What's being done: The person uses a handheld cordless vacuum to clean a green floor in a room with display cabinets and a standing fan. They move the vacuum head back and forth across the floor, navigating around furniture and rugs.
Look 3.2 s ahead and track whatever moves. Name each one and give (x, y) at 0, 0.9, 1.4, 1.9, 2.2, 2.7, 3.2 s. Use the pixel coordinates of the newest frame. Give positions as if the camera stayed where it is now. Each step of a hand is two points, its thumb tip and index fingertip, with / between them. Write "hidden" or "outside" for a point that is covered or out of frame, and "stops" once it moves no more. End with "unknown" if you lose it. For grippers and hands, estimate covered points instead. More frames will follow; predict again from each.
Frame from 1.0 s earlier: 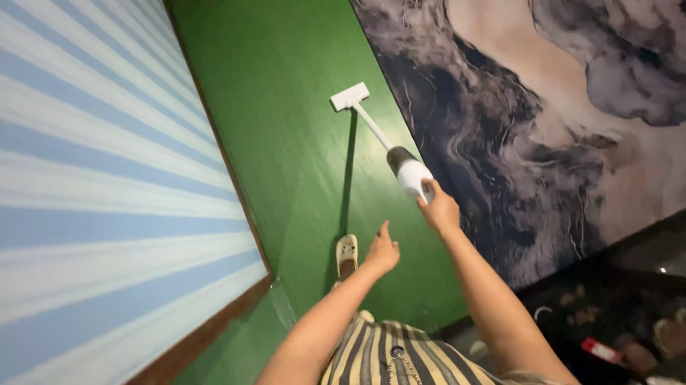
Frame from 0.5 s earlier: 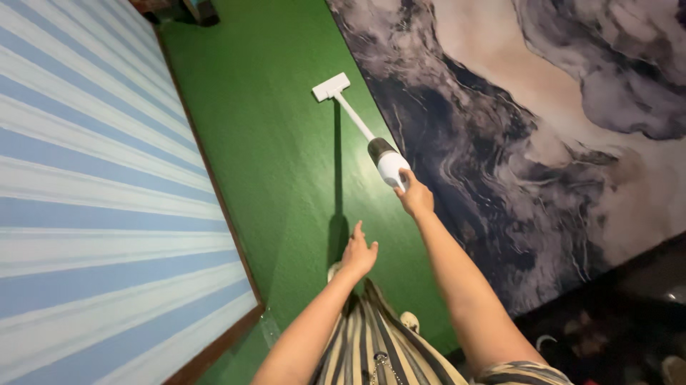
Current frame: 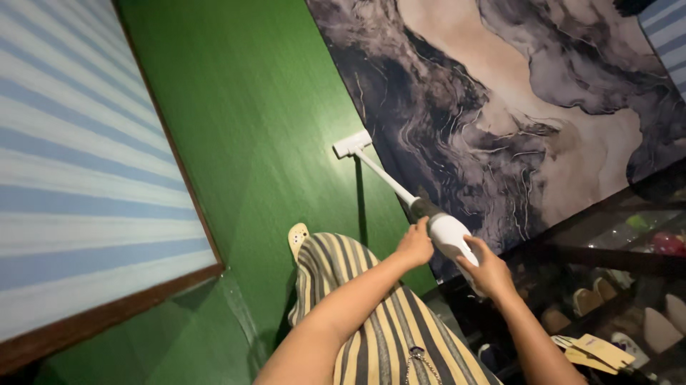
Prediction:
white cordless stick vacuum: (422, 210) (330, 60) (334, 92) outside outside outside (277, 10)
left hand: (428, 240)/(424, 217) (318, 179)/(304, 162) (325, 126)/(314, 107) (301, 58)/(285, 43) (273, 11)/(256, 2) (264, 24)/(247, 20) (263, 68)/(249, 56)
right hand: (458, 259)/(467, 239) (350, 89)/(359, 74) (356, 123)/(368, 107) (327, 22)/(335, 9) outside outside (299, 41)/(309, 31)

